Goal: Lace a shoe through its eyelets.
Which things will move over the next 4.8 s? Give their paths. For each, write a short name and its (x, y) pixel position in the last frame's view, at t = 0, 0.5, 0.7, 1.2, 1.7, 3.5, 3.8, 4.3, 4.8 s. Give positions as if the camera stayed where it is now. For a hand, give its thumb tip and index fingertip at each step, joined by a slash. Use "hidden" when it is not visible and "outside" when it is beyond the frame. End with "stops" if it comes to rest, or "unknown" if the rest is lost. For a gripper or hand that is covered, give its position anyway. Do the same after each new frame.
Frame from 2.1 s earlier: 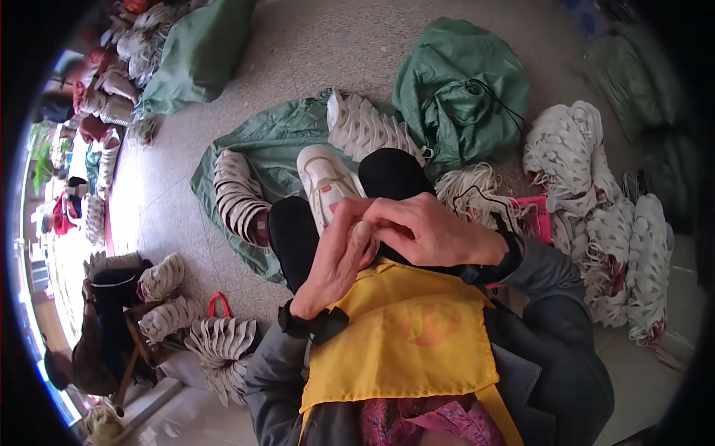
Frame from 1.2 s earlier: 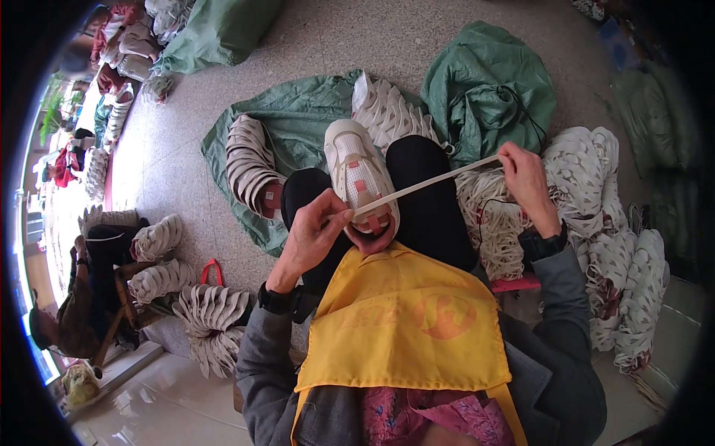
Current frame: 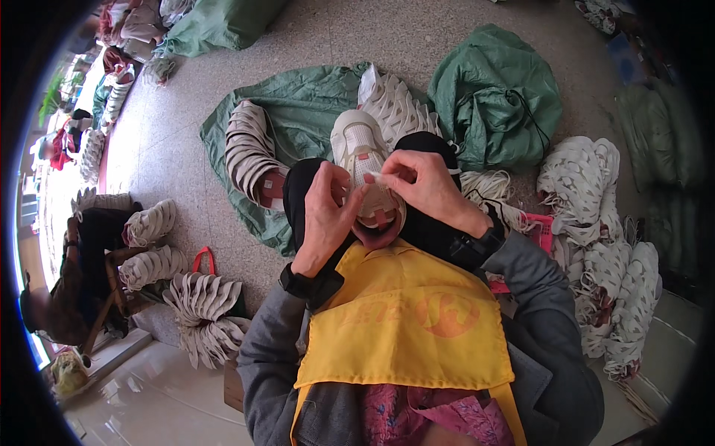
flat white shoelace: (374, 178) (377, 180) (374, 176) (381, 158) (379, 154) (373, 156) stops
left hand: (362, 188)/(348, 184) (360, 188)/(347, 184) (359, 180)/(345, 180) (364, 161)/(348, 162) (365, 159)/(348, 164) (359, 158)/(349, 163) stops
right hand: (382, 178)/(386, 175) (379, 181)/(383, 177) (379, 179)/(386, 176) (387, 158)/(392, 157) (385, 155)/(387, 152) (375, 156)/(378, 153) stops

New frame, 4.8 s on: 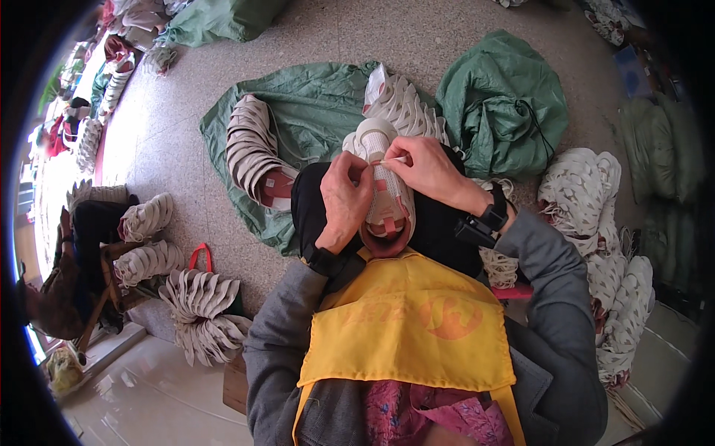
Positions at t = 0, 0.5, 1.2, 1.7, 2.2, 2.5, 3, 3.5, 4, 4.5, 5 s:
left hand: (367, 168)/(361, 167) (369, 168)/(362, 169) (369, 167)/(363, 166) (369, 167)/(364, 166) (370, 167)/(364, 167) (372, 166)/(364, 163) (367, 162)/(361, 161) (304, 167)/(301, 171) (317, 189)/(300, 178) (305, 185)/(303, 180) (295, 187)/(295, 183)
right hand: (386, 160)/(394, 158) (389, 157)/(396, 155) (387, 160)/(394, 157) (388, 158)/(394, 158) (385, 160)/(390, 156) (388, 158)/(392, 154) (383, 158)/(389, 151) (424, 151)/(428, 144) (447, 158)/(453, 153) (486, 153)/(492, 150) (494, 176)/(496, 173)

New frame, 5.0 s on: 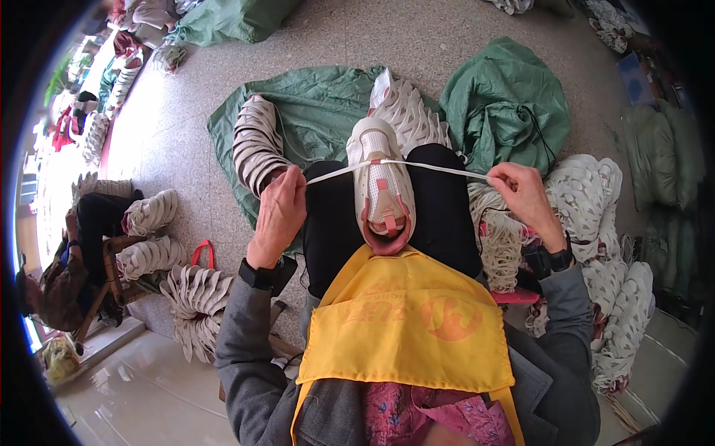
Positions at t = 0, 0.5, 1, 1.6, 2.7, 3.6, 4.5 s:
left hand: (300, 184)/(300, 180) (187, 211)/(186, 211) (186, 223)/(183, 225) (139, 243)/(137, 243) (131, 251)/(129, 251) (100, 263)/(98, 266) (143, 252)/(142, 252)
right hand: (494, 178)/(496, 175) (495, 187)/(493, 183) (528, 188)/(522, 186) (570, 167)/(567, 159) (610, 192)/(608, 187) (619, 161)/(616, 163) (607, 156)/(602, 156)

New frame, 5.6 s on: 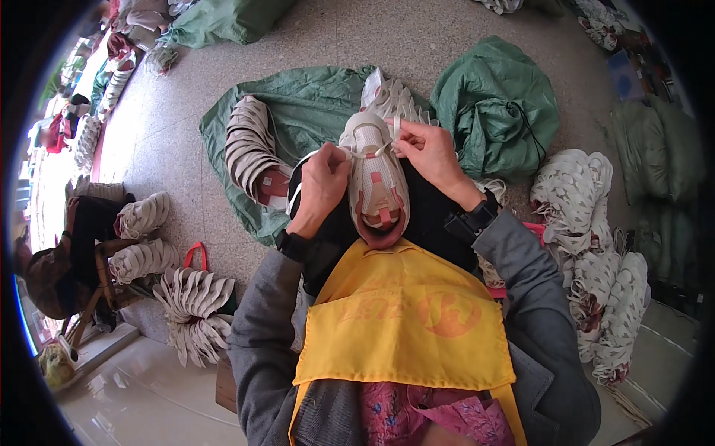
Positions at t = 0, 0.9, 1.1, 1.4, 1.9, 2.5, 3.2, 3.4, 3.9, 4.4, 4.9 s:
left hand: (346, 162)/(340, 160) (349, 158)/(344, 158) (347, 157)/(344, 159) (348, 151)/(344, 153) (350, 155)/(345, 157) (361, 156)/(353, 155) (356, 155)/(347, 155) (366, 156)/(351, 156) (383, 160)/(356, 151) (381, 163)/(356, 157) (380, 166)/(355, 159)
right hand: (397, 143)/(388, 121) (384, 149)/(387, 142) (385, 150)/(385, 144) (385, 152)/(385, 146) (385, 152)/(386, 148) (385, 152)/(385, 147) (386, 151)/(394, 148) (386, 166)/(394, 152) (399, 159)/(395, 147) (395, 162)/(396, 157) (391, 162)/(387, 157)

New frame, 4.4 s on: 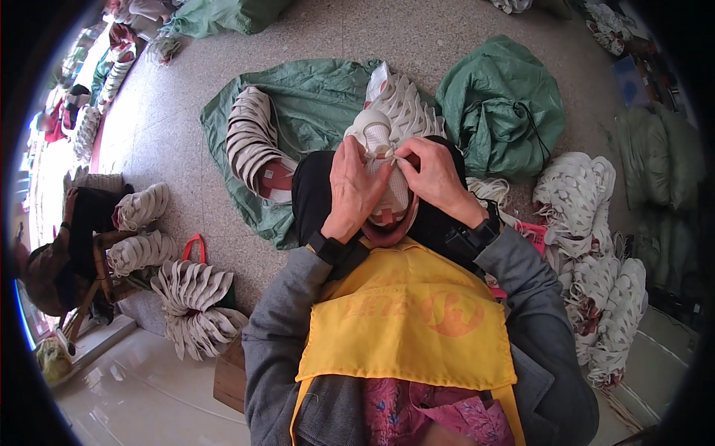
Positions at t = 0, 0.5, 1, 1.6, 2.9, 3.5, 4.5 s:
flat white shoelace: (390, 155) (384, 155) (375, 151) (368, 156) (365, 152) (362, 151) (394, 154)
left hand: (388, 160)/(362, 152) (387, 163)/(361, 155) (377, 171)/(360, 156) (363, 169)/(356, 152) (360, 170)/(358, 154) (358, 160)/(357, 150) (386, 164)/(378, 157)
right hand: (402, 159)/(403, 154) (398, 160)/(394, 154) (395, 156)/(391, 152) (390, 171)/(389, 166) (375, 160)/(375, 158) (369, 159)/(371, 155) (406, 148)/(412, 151)

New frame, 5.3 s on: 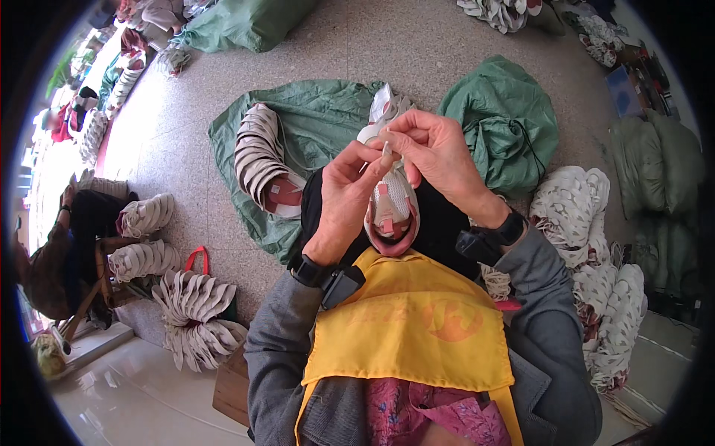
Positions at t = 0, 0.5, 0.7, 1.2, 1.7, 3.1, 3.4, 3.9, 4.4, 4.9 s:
flat white shoelace: (385, 152) (382, 150) (385, 153) (384, 165) (428, 148) (399, 194) (374, 179) (386, 179) stops
left hand: (386, 158)/(386, 162) (383, 156)/(384, 163) (390, 164)/(384, 164) (390, 182)/(385, 154) (405, 174)/(398, 150) (324, 241)/(312, 236) (257, 235)/(251, 235) (363, 168)/(355, 171) (363, 169)/(362, 169) (364, 173)/(363, 172)
right hand: (388, 135)/(383, 138) (387, 153)/(382, 149) (386, 150)/(384, 150) (388, 155)/(392, 155) (547, 28)/(525, 27) (569, 182)/(566, 180) (430, 182)/(426, 163) (417, 204)/(415, 202) (396, 166)/(395, 159) (394, 164)/(397, 159)

